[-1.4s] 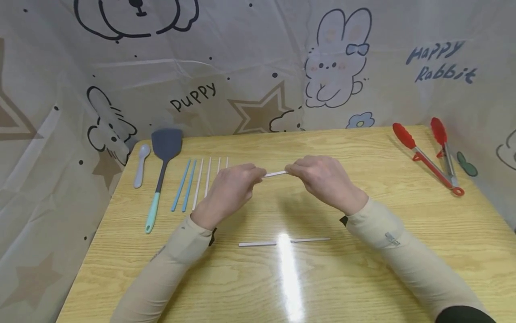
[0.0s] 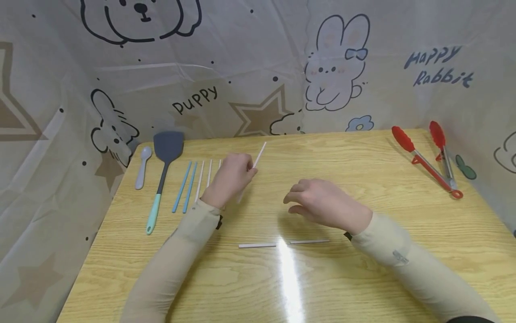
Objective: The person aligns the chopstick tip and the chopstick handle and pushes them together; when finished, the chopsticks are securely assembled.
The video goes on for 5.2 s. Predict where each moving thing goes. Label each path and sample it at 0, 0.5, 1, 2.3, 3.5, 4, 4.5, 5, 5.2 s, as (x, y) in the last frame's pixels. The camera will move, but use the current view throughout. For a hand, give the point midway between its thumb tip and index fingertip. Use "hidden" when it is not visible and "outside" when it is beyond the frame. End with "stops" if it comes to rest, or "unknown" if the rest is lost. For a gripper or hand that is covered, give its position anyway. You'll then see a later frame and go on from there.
assembled white chopstick: (253, 169) (243, 180) (238, 184) (238, 173) stops
white chopstick handle: (257, 246) (257, 246) (257, 246) (257, 246) (263, 227) (263, 188) (264, 183) stops
white chopstick tip: (310, 241) (310, 241) (302, 242) (296, 227) (304, 194) (301, 184) (297, 179) (292, 180) (292, 180)
left hand: (255, 171) (241, 177) (236, 178) (254, 193) (254, 226) (260, 192) (262, 183) stops
right hand: (287, 207) (304, 227) (303, 236) (305, 224) (309, 195) (302, 186) (297, 182) (293, 182) (293, 182)

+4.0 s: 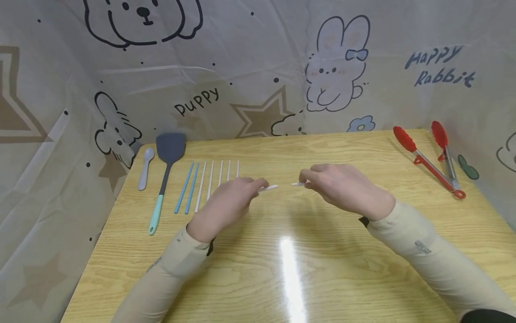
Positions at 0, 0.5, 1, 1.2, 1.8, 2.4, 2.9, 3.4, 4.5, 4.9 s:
white chopstick tip: (302, 184) (298, 179) (293, 180) (293, 180) (291, 181) (291, 184) (290, 184) (290, 184) (283, 187) (278, 187)
left hand: (261, 192) (263, 183) (265, 186) (265, 186) (261, 186) (264, 189) (263, 188) (263, 189) (266, 197) (272, 195)
right hand: (303, 186) (298, 182) (294, 182) (294, 182) (298, 186) (297, 188) (298, 187) (296, 184) (291, 183) (281, 185)

